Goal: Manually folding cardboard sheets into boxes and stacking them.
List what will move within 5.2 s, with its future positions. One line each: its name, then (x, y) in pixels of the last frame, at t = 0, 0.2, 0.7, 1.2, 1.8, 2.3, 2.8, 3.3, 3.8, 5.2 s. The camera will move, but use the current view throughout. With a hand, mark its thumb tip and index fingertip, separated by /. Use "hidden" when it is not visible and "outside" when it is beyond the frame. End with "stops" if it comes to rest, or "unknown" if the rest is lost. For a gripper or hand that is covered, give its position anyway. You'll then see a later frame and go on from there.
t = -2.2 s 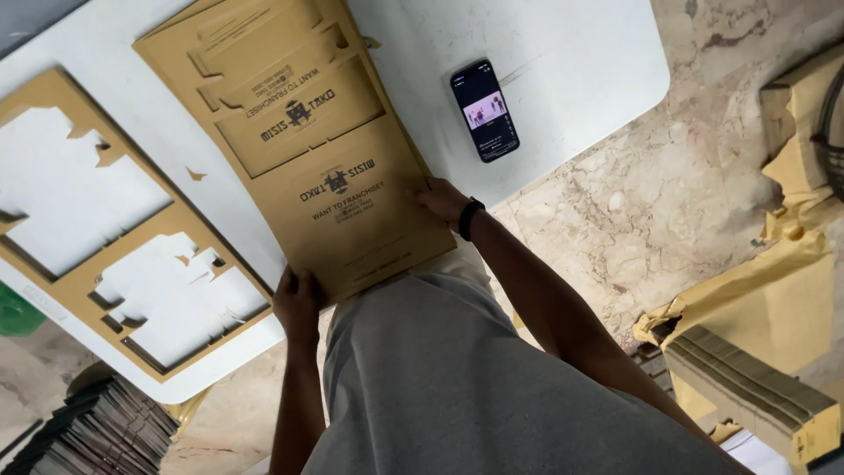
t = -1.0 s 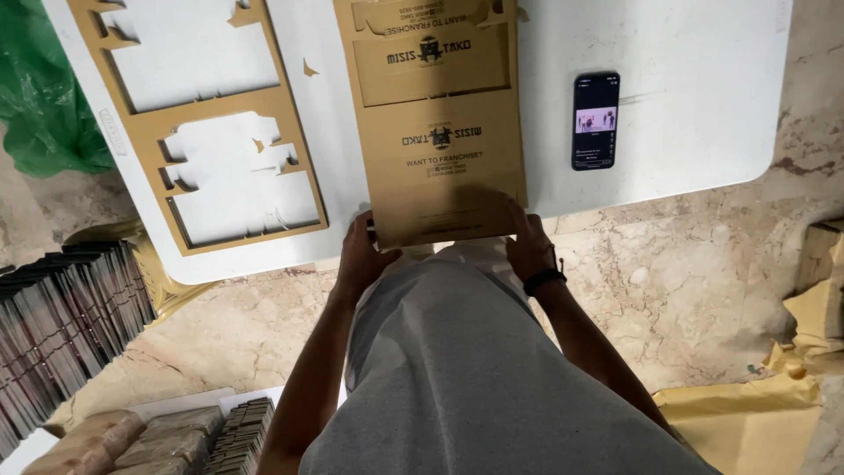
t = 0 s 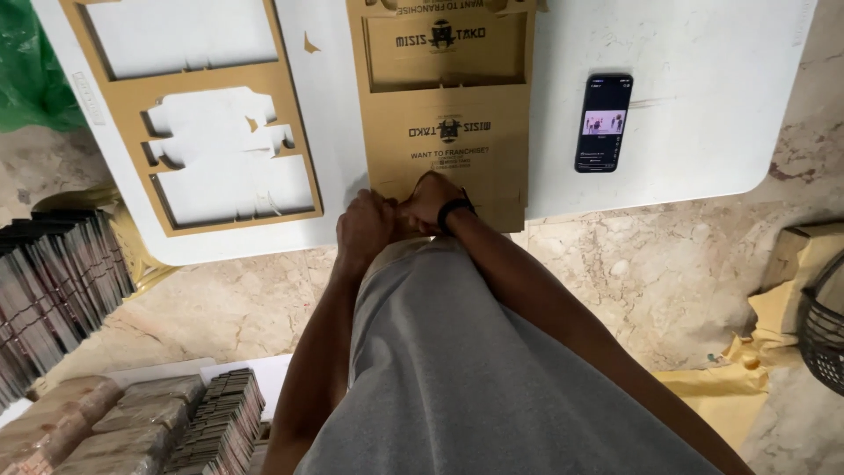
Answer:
stack of printed brown die-cut cardboard sheets: (444, 77) (444, 76) (445, 87) (449, 88) (450, 90) (451, 94) (450, 103) (450, 105) (449, 105) (446, 82)
left hand: (386, 205)/(375, 208) (383, 217)/(369, 223) (390, 210)/(385, 228) (385, 236)/(404, 221) (393, 236)/(402, 232) (470, 221)/(463, 226) (472, 224)/(466, 224) (478, 227)/(483, 234) (478, 228)/(485, 236) (498, 217)/(497, 217)
right hand: (398, 213)/(408, 224) (394, 205)/(412, 214) (401, 208)/(417, 222) (448, 223)/(465, 221) (444, 222)/(462, 225) (442, 223)/(469, 225) (438, 222)/(469, 227) (437, 224)/(469, 228) (436, 221)/(468, 225) (518, 223)/(507, 227)

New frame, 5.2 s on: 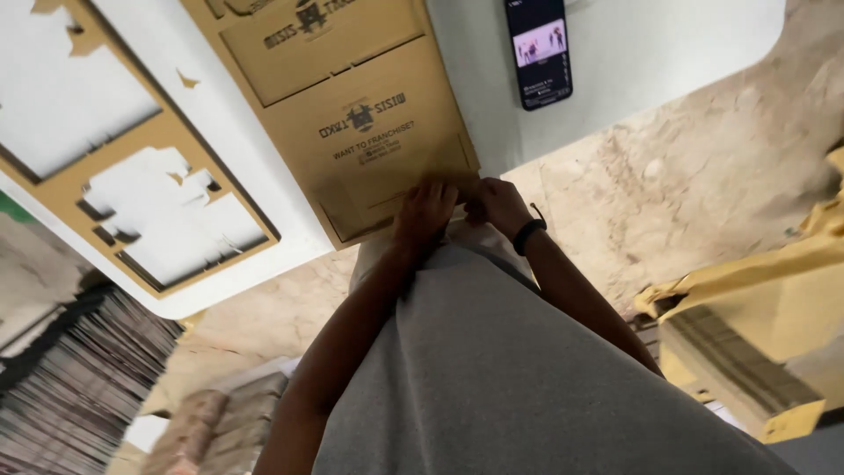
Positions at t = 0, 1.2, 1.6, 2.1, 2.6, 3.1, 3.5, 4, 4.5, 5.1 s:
stack of printed brown die-cut cardboard sheets: (340, 69) (334, 56) (325, 56) (322, 51) stops
left hand: (447, 193)/(446, 194) (441, 179)/(442, 105) (422, 178)/(435, 123) (314, 129)/(257, 114) (311, 133)/(237, 109) (400, 93)/(305, 49) (398, 82)/(297, 47) (390, 77)/(295, 46) (393, 89)/(298, 50) (414, 106)/(319, 61)
right hand: (472, 192)/(466, 196) (460, 173)/(467, 200) (474, 178)/(484, 165) (450, 100)/(454, 81) (424, 86)/(435, 70) (428, 86)/(433, 71) (417, 94)/(420, 82) (405, 73)/(420, 78) (423, 96)/(427, 76) (426, 102)/(426, 73)

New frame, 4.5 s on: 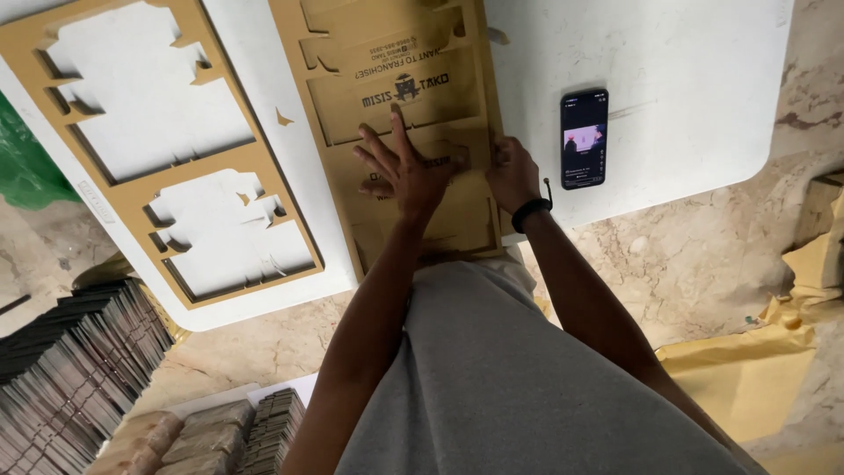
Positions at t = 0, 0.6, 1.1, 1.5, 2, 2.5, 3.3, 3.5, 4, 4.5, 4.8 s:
left hand: (463, 155)/(393, 113) (478, 172)/(410, 125) (476, 173)/(412, 127) (461, 164)/(400, 131) (454, 160)/(397, 132) (480, 180)/(418, 130) (479, 175)/(409, 128) (476, 169)/(405, 128) (469, 158)/(400, 128) (453, 162)/(402, 130) (467, 174)/(407, 128)
right hand: (486, 165)/(490, 149) (486, 169)/(489, 146) (482, 174)/(491, 154) (477, 174)/(491, 164) (477, 184)/(486, 164) (493, 186)/(491, 172) (482, 200)/(500, 207) (477, 196)/(495, 207) (476, 193)/(494, 206) (456, 200)/(476, 216) (473, 197)/(487, 216)

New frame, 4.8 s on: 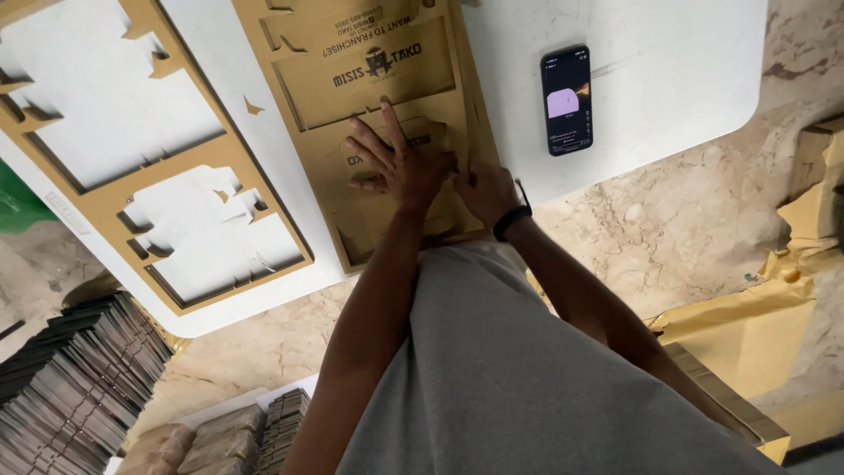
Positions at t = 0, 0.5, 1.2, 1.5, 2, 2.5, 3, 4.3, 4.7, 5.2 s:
stack of printed brown die-cut cardboard sheets: (382, 95) (382, 95) (385, 96) (383, 93) (383, 95) (386, 96) (373, 111) (379, 101) (378, 99) (388, 94)
left hand: (449, 148)/(381, 104) (449, 188)/(433, 129) (446, 192)/(444, 141) (447, 192)/(438, 142) (446, 182)/(442, 140) (442, 199)/(437, 147) (327, 176)/(296, 160) (328, 168)/(323, 177) (331, 158)/(324, 174) (353, 178)/(343, 166)
right hand: (457, 172)/(473, 190) (465, 167)/(466, 183) (457, 142)/(475, 144) (446, 143)/(457, 149) (463, 130)/(450, 152) (465, 129)/(456, 141) (442, 174)/(423, 166) (346, 174)/(360, 191) (336, 169)/(358, 188) (376, 178)/(386, 188)

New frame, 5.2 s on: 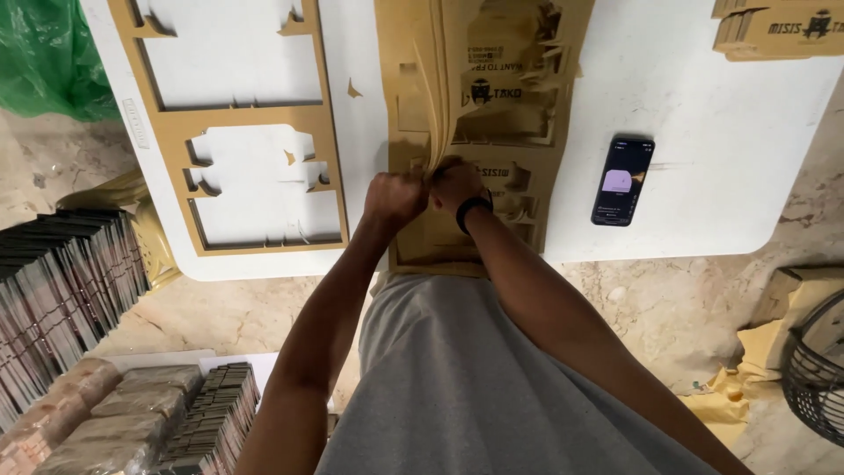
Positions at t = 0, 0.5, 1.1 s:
left hand: (425, 186)/(419, 173) (405, 199)/(398, 172) (407, 214)/(400, 204)
right hand: (434, 192)/(442, 204) (428, 186)/(434, 211) (417, 205)/(422, 225)

